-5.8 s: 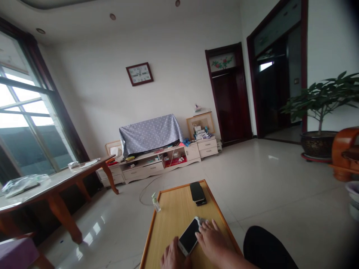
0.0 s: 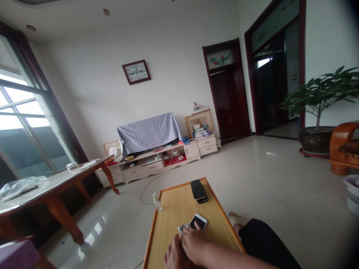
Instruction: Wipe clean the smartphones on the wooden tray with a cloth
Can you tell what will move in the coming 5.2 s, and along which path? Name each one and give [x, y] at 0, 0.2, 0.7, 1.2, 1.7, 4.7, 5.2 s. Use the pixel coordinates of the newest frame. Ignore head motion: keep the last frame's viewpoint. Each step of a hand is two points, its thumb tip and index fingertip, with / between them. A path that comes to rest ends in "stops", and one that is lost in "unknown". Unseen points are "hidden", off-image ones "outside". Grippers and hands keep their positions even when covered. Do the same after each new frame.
small white cloth: [182, 229] [189, 221] [193, 218] [188, 231] [197, 219] [187, 240] [192, 230]
white smartphone: [195, 227] [192, 234] [191, 236] [194, 229] [191, 235] hidden [193, 231]
right hand: [182, 242]/[178, 237] [187, 230]/[184, 225] [189, 230]/[189, 222] [187, 245]/[182, 240] [194, 231]/[194, 225] [183, 257]/[181, 253] [189, 243]/[187, 242]

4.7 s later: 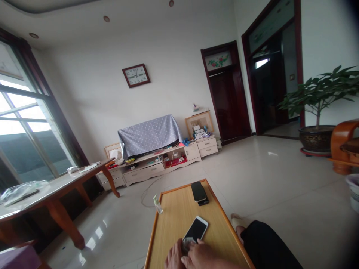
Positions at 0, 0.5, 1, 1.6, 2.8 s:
small white cloth: [188, 243] [193, 233] [186, 240] [183, 235] [186, 237]
right hand: [183, 260]/[182, 257] [190, 246]/[188, 245] [188, 259]/[180, 249] [182, 254]/[177, 247] [185, 256]/[180, 246]

